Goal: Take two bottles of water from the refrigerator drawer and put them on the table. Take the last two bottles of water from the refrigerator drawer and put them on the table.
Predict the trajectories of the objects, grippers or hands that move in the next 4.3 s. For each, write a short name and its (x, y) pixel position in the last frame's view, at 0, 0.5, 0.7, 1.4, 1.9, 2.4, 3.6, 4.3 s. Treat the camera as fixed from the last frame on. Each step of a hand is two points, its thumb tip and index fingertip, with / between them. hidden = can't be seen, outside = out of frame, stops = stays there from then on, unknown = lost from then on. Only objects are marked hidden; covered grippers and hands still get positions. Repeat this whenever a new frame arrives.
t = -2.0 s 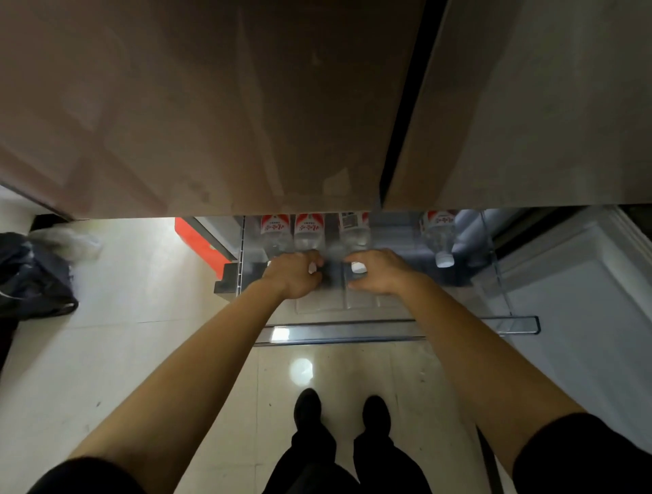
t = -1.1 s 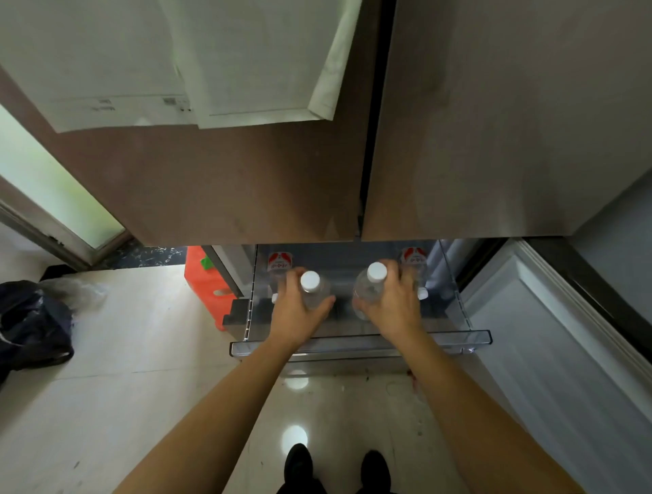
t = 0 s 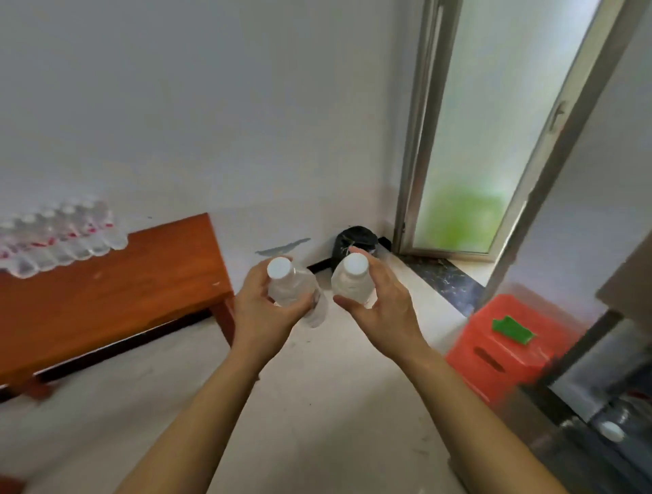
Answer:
clear water bottle with red label: (295, 289) (58, 276) (40, 264) (5, 233) outside outside hidden hidden
clear water bottle with red label: (352, 281) (123, 260) (99, 247) (43, 217) (18, 239) (10, 248) hidden hidden
left hand: (315, 292)/(289, 260) (75, 270)/(42, 250) (59, 260)/(25, 237) (10, 232)/outside outside outside (108, 192)/(111, 159) (457, 341)/(497, 280)
right hand: (335, 297)/(351, 250) (108, 275)/(117, 238) (87, 260)/(93, 226) (35, 224)/(38, 199) (16, 246)/(18, 227) (9, 255)/(13, 237) (143, 213)/(165, 190) (491, 416)/(619, 459)

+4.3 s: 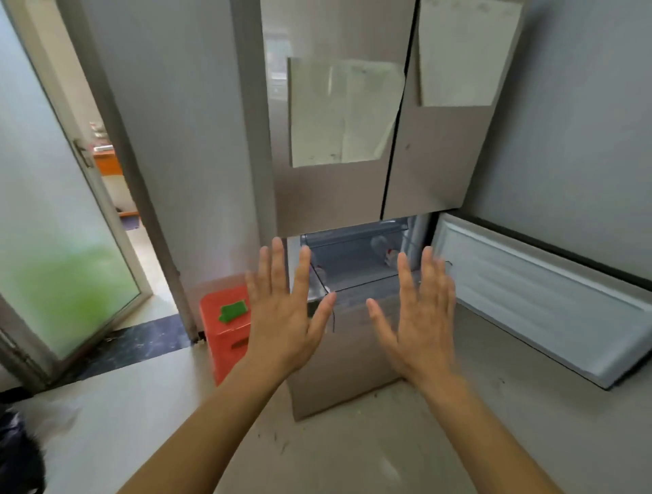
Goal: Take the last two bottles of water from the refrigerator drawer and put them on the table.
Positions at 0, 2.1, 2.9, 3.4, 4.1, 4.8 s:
clear water bottle with red label: hidden (327, 281) (353, 268) (348, 272) (343, 254) hidden
clear water bottle with red label: (385, 250) (394, 264) (393, 258) (390, 263) (374, 243) outside
left hand: (330, 293)/(301, 247) (356, 292)/(353, 290) (359, 253)/(350, 252) (366, 271)/(348, 259) (364, 254)/(353, 226) unknown
right hand: (373, 301)/(406, 254) (391, 288)/(391, 284) (388, 256)/(390, 247) (383, 270)/(390, 252) (375, 256)/(369, 223) unknown

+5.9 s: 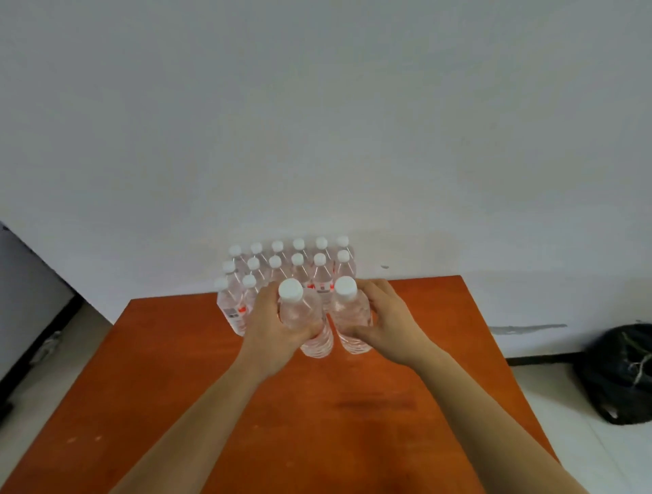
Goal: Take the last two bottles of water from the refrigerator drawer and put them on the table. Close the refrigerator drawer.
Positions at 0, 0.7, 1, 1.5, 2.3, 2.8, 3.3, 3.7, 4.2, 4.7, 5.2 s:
clear water bottle with red label: (305, 318) (277, 292) (280, 300) (280, 302) (280, 302) hidden hidden hidden hidden hidden hidden
clear water bottle with red label: (351, 315) (307, 293) (301, 299) (304, 303) (304, 303) hidden hidden hidden hidden hidden hidden
left hand: (326, 322)/(298, 283) (281, 289)/(272, 266) (280, 299)/(271, 278) (279, 271)/(275, 262) (635, 420)/(622, 312) unknown
right hand: (339, 328)/(343, 279) (306, 294)/(303, 270) (296, 301)/(299, 276) (304, 292)/(304, 263) outside unknown

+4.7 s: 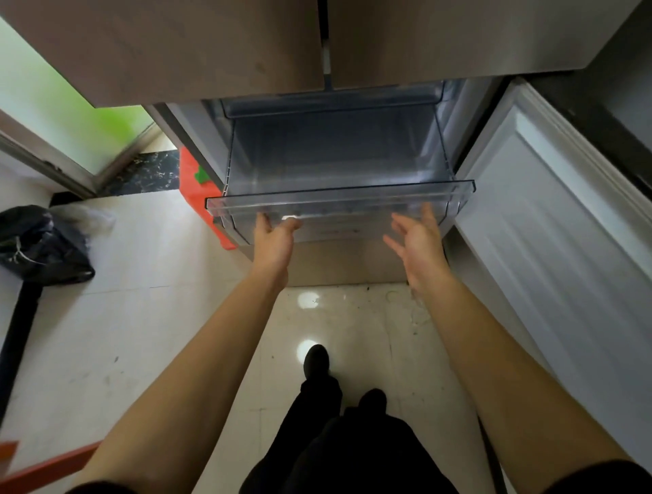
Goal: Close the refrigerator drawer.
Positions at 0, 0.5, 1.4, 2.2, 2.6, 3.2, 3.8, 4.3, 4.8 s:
clear plastic refrigerator drawer: (338, 178) (335, 149) (320, 133) (320, 133) (320, 133) (320, 133) (320, 133) hidden hidden
refrigerator compartment door with white lining: (565, 244) (565, 244) (565, 244) outside outside (405, 426) (277, 259) (329, 172) (319, 160)
left hand: (297, 222)/(278, 209) (297, 215)/(275, 173) (305, 159)/(296, 133) outside outside (328, 484)/(383, 467) (140, 276)/(101, 227) (136, 148)/(123, 132) (148, 131)/(138, 116)
right hand: (393, 220)/(424, 201) (368, 212)/(380, 179) (391, 171)/(403, 143) outside outside (430, 397)/(472, 346) (260, 273)/(290, 231) (287, 204)/(295, 148) (283, 192)/(293, 136)

